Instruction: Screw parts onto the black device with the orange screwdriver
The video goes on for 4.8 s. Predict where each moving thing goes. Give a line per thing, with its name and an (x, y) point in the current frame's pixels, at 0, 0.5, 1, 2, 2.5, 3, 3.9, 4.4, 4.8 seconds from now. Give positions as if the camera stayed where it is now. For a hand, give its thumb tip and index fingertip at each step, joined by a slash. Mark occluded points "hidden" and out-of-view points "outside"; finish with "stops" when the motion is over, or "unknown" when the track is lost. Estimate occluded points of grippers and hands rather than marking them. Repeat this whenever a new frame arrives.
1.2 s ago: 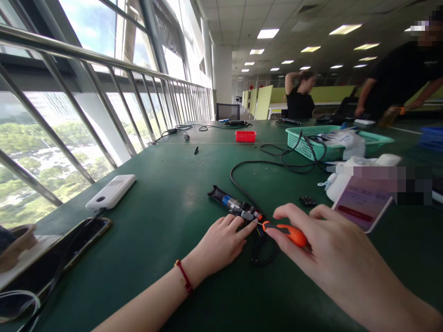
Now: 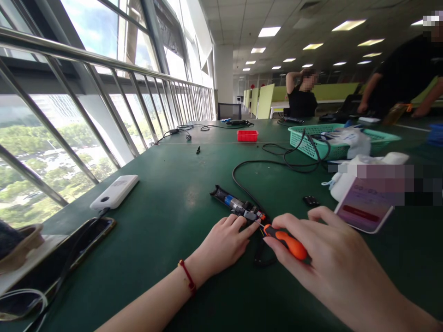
orange and black screwdriver: (284, 239) (282, 222) (282, 220) (288, 229) (291, 212) (302, 212) (302, 218) (301, 220) (305, 226)
left hand: (246, 240)/(261, 223) (246, 241)/(261, 223) (246, 241)/(260, 224) (245, 239)/(258, 223) (248, 239)/(255, 220) (250, 238)/(250, 215) (182, 184)/(182, 174) (189, 192)/(204, 200) (219, 211)/(215, 185)
right hand: (274, 236)/(275, 230) (283, 224)/(278, 211) (282, 223)/(280, 212) (281, 222)/(281, 217) (286, 209)/(291, 201) (307, 218)/(312, 200) (308, 222)/(314, 207) (305, 225)/(310, 210) (305, 223)/(306, 212)

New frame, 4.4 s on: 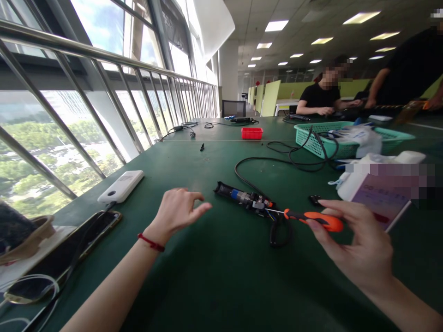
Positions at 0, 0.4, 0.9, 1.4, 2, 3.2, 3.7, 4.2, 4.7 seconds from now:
orange and black screwdriver: (308, 219) (312, 224) (310, 220) (308, 223) (305, 223) (303, 222) (304, 227) (307, 233) (308, 235)
left hand: (194, 187)/(208, 196) (223, 208)/(220, 182) (227, 215)/(229, 195) unknown
right hand: (312, 223)/(318, 208) (311, 222)/(313, 210) (314, 222)/(323, 203) (312, 224)/(318, 211) (308, 229)/(314, 216) (307, 232)/(313, 218) (307, 231)/(312, 218) (306, 231)/(307, 222) (301, 233)/(297, 231)

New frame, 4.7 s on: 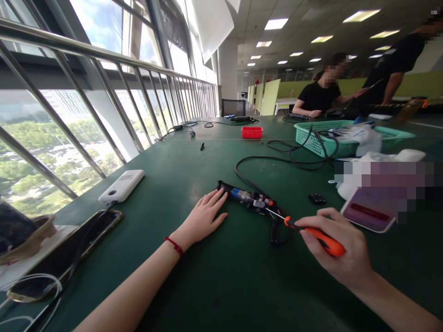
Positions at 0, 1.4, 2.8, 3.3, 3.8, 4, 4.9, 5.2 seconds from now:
orange and black screwdriver: (308, 232) (302, 222) (297, 219) (299, 227) (299, 221) (298, 225) (296, 218) (309, 232)
right hand: (302, 231)/(297, 229) (309, 229)/(297, 216) (304, 230)/(310, 213) (302, 232)/(302, 220) (305, 230)/(309, 213) (304, 231)/(307, 216) (303, 231)/(303, 216) (311, 226)/(304, 230)

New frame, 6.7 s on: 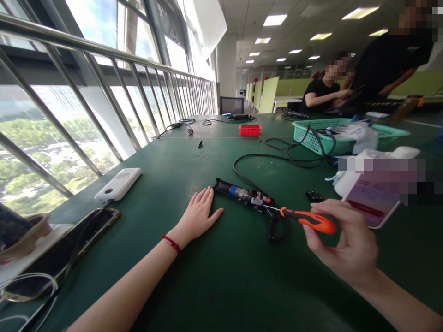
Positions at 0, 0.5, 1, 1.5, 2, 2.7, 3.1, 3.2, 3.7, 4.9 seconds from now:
orange and black screwdriver: (302, 217) (304, 225) (301, 216) (304, 227) (300, 217) (299, 217) (300, 222) (303, 227) (298, 217) (301, 218)
left hand: (224, 209)/(214, 190) (223, 210)/(215, 189) (224, 209)/(215, 189) (224, 209)/(214, 189) (224, 209)/(214, 190) (223, 209)/(215, 190) (224, 209)/(217, 192) (224, 209)/(217, 192) (224, 210)/(223, 194) (245, 195)/(250, 177)
right hand: (305, 225)/(311, 210) (304, 226)/(306, 214) (306, 226)/(314, 210) (303, 227)/(305, 216) (303, 227)/(310, 211) (303, 228)/(310, 212) (301, 228)/(307, 216) (301, 228)/(303, 218) (303, 228)/(312, 213) (308, 227)/(312, 208)

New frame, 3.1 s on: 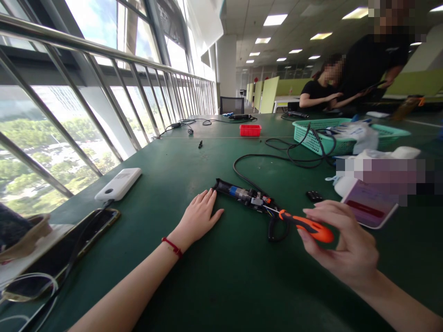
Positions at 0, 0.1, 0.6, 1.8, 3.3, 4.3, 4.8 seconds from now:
orange and black screwdriver: (300, 222) (303, 227) (297, 217) (300, 218) (276, 247) (294, 219) (289, 221)
black corded device with open casing: (244, 195) (244, 195) (244, 195) (246, 195) (112, 194) (244, 198) (248, 191)
left hand: (224, 210)/(217, 192) (224, 209)/(217, 192) (224, 210)/(223, 194) (245, 196)/(250, 177) (127, 187)/(113, 186) (237, 203)/(238, 200) (220, 199)/(221, 186)
right hand: (301, 229)/(306, 216) (301, 228)/(303, 218) (303, 228)/(312, 213) (308, 227)/(312, 208) (279, 259)/(259, 247) (285, 224)/(283, 221) (282, 228)/(278, 221)

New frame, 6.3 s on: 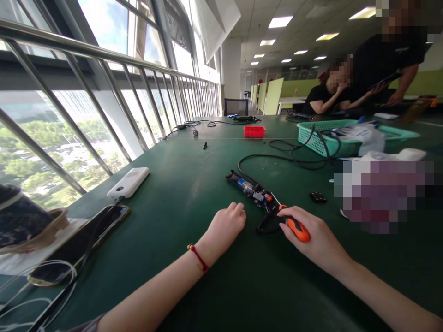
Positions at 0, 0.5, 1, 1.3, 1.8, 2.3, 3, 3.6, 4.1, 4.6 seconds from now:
orange and black screwdriver: (289, 219) (284, 202) (275, 199) (275, 201) stops
left hand: (239, 219)/(241, 219) (249, 219)/(247, 222) (247, 215)/(249, 216) (250, 197)/(253, 197) (253, 198)/(257, 199) (254, 198)/(257, 199) (254, 198)/(259, 200) (253, 199)/(259, 199) (249, 200)/(248, 201) (242, 218)/(246, 218)
right hand: (283, 226)/(279, 220) (273, 211)/(275, 199) (267, 209)/(268, 197) (268, 214)/(268, 201) stops

